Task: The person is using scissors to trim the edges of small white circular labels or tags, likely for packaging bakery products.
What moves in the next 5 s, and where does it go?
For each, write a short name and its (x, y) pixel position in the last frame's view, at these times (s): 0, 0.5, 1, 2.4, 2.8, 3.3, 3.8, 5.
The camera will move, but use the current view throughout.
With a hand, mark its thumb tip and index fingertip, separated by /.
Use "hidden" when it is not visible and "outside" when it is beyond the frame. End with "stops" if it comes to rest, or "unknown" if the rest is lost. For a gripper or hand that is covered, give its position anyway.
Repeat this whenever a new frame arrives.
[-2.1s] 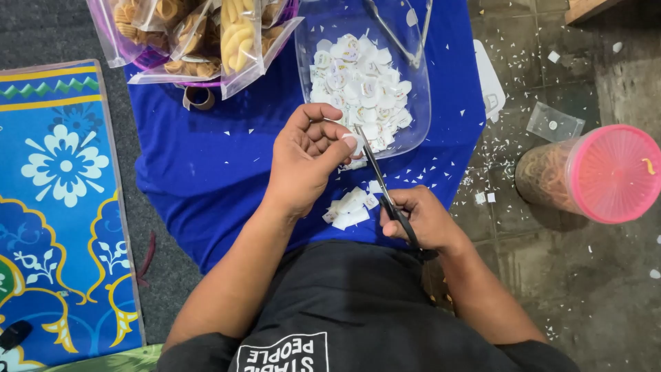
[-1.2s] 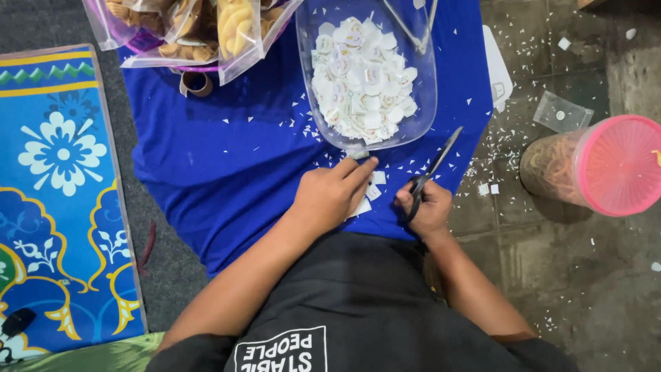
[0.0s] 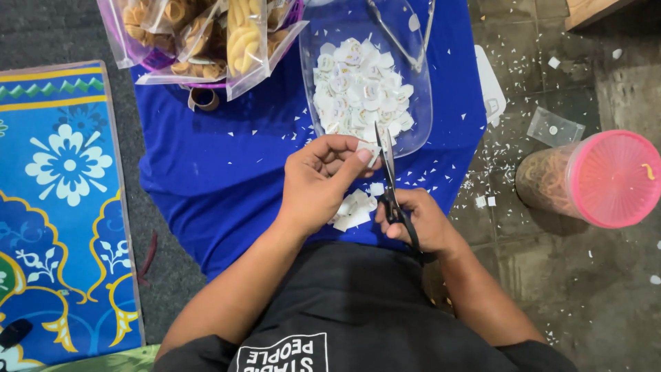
black-handled scissors: (390, 188) (390, 187) (389, 187) (383, 180) (379, 180) stops
small white paper label: (369, 153) (368, 149) (365, 147) (355, 140) (350, 134) (350, 130) (350, 130) (354, 133)
left hand: (367, 154)/(364, 145) (367, 148)/(364, 142) (364, 146)/(359, 139) (347, 135)/(340, 130) (351, 133)/(347, 124) (348, 131)/(343, 123) (348, 131)/(341, 123) (352, 131)/(349, 117)
right hand: (384, 237)/(376, 220) (379, 231)/(383, 221) (379, 232)/(381, 219) (367, 219)/(375, 217) (365, 223)/(366, 216) (358, 219)/(368, 219) (359, 224)/(370, 219) (359, 219)/(370, 212)

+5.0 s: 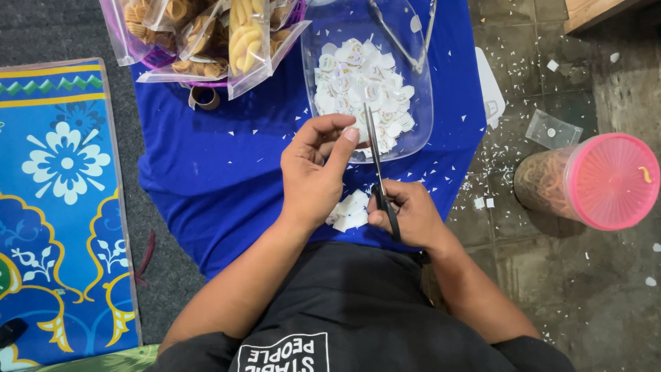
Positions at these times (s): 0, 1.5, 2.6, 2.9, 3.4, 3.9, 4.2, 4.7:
black-handled scissors: (379, 178) (427, 156) (388, 177) (386, 177) (384, 176) (384, 176) (398, 176) (433, 195)
small white paper label: (358, 132) (372, 151) (366, 139) (367, 136) (361, 135) (363, 134) (367, 115) hidden
left hand: (355, 131)/(352, 117) (370, 147)/(367, 140) (364, 139)/(359, 132) (364, 137)/(356, 130) (361, 137)/(353, 130) (361, 136)/(353, 129) (364, 119)/(354, 114) (374, 198)/(377, 190)
right hand: (360, 219)/(371, 212) (383, 176)/(384, 172) (376, 228)/(376, 212) (372, 222)/(381, 217) (369, 223)/(377, 215) (367, 225)/(380, 218) (376, 206)/(386, 206) (408, 196)/(415, 202)

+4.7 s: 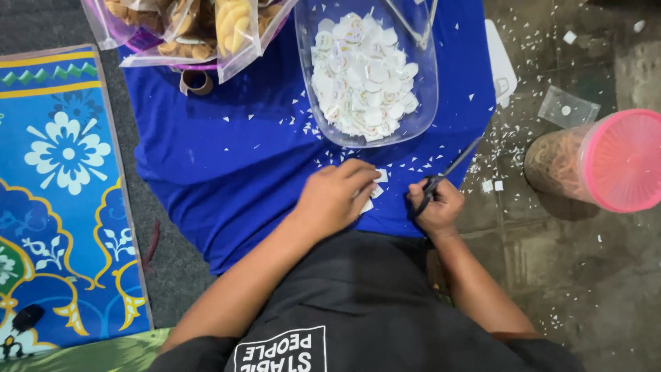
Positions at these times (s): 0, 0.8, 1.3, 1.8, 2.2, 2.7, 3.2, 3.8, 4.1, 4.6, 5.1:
black-handled scissors: (437, 180) (432, 179) (431, 181) (429, 183) (405, 163) (396, 160) (395, 158) (393, 159) (392, 159) (396, 166) (397, 168)
small white paper label: hidden hidden hidden (385, 202) (373, 129) (382, 114) (379, 109) (376, 110) (374, 112) (375, 119) (375, 124)
left hand: (374, 185)/(378, 176) (377, 185)/(384, 174) (380, 195)/(379, 192) (388, 202)/(395, 195) (373, 131)/(372, 113) (377, 115)/(362, 94) (374, 111)/(358, 98) (373, 112)/(356, 103) (370, 113)/(357, 107) (369, 116)/(366, 103) (370, 118)/(360, 90)
right hand: (411, 182)/(418, 188) (402, 183)/(413, 189) (405, 186)/(416, 192) (404, 187)/(414, 193) (383, 188)/(390, 194) (380, 205)/(378, 196) (377, 205)/(379, 194) (378, 206)/(380, 200) (377, 204)/(385, 202) (388, 215)/(388, 207) (391, 219)/(390, 210)

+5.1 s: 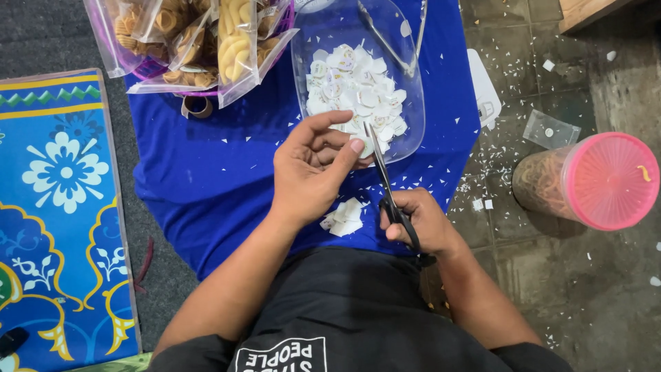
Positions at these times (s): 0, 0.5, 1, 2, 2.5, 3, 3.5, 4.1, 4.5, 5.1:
black-handled scissors: (386, 188) (386, 191) (386, 189) (393, 183) (425, 148) (411, 135) (379, 179) stops
small white paper label: (364, 147) (363, 151) (364, 151) (346, 136) (376, 155) (367, 146) (361, 136) (355, 133) stops
left hand: (358, 142)/(350, 116) (357, 148)/(338, 121) (358, 147)/(349, 123) (352, 138)/(354, 121) (379, 157)/(379, 141) (364, 146)/(359, 139) (353, 133)/(352, 133) (348, 129)/(347, 128) stops
right hand: (380, 236)/(380, 228) (383, 240)/(384, 231) (380, 235)/(385, 229) (373, 225)/(372, 214) (371, 160)/(380, 151) (374, 169)/(383, 164) (361, 218)/(361, 210) (360, 222)/(366, 215) (364, 224)/(366, 215) (363, 224)/(372, 222)

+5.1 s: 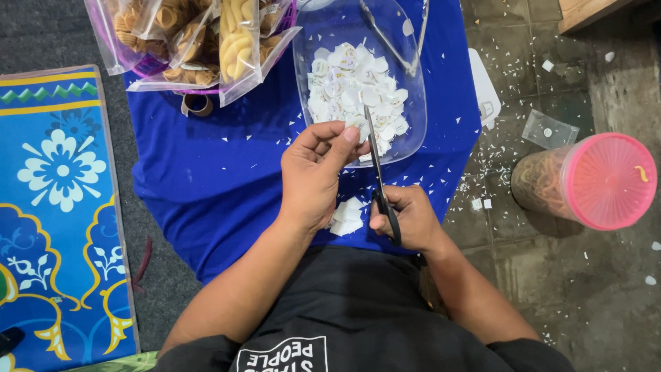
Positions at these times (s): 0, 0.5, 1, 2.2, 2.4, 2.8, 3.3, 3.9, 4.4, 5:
black-handled scissors: (379, 179) (380, 176) (378, 177) (380, 177) (398, 178) (454, 183) (434, 189) (431, 183) (430, 184) (386, 186)
small white paper label: hidden hidden hidden hidden hidden hidden hidden hidden (356, 208) (371, 142)
left hand: (352, 131)/(349, 126) (351, 141)/(344, 131) (346, 138)/(338, 134) (352, 135)/(326, 122) (348, 108)/(346, 108) (472, 289)/(479, 300) outside (343, 224)/(348, 211) (354, 214)/(355, 210) (367, 150)/(363, 135)
right hand: (365, 224)/(374, 223) (364, 219)/(374, 218) (362, 223)/(372, 222) (367, 220)/(379, 222) (374, 201)/(385, 208) (417, 184)/(419, 197) (413, 186)/(412, 206) (409, 182)/(414, 191) (407, 185)/(411, 195) (368, 224)/(374, 222)

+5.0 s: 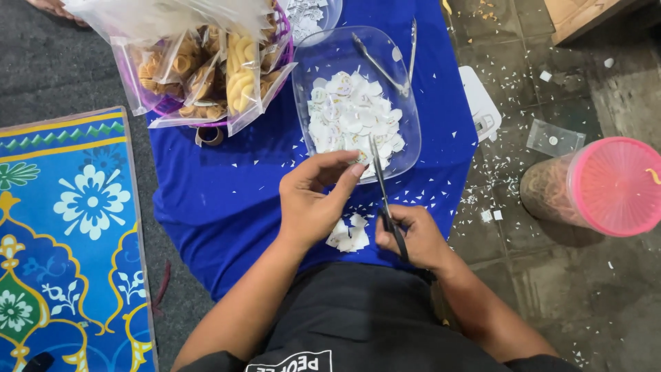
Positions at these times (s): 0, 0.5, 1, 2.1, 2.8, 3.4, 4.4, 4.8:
small white paper label: (362, 160) (359, 160) (356, 157) (350, 163) (349, 163) (350, 163) (347, 158) (345, 159)
left hand: (359, 168)/(354, 154) (359, 164)/(342, 147) (359, 163)/(341, 149) (346, 163)/(348, 144) (345, 164)/(347, 144) (345, 163)/(343, 139) (347, 162)/(340, 141) (344, 161)/(332, 149)
right hand: (368, 238)/(375, 236) (366, 242)/(378, 243) (367, 245)/(377, 244) (377, 254)/(382, 246) (374, 254)/(382, 247) (373, 250)/(384, 246) (374, 249)/(388, 246) (376, 248)/(390, 246)

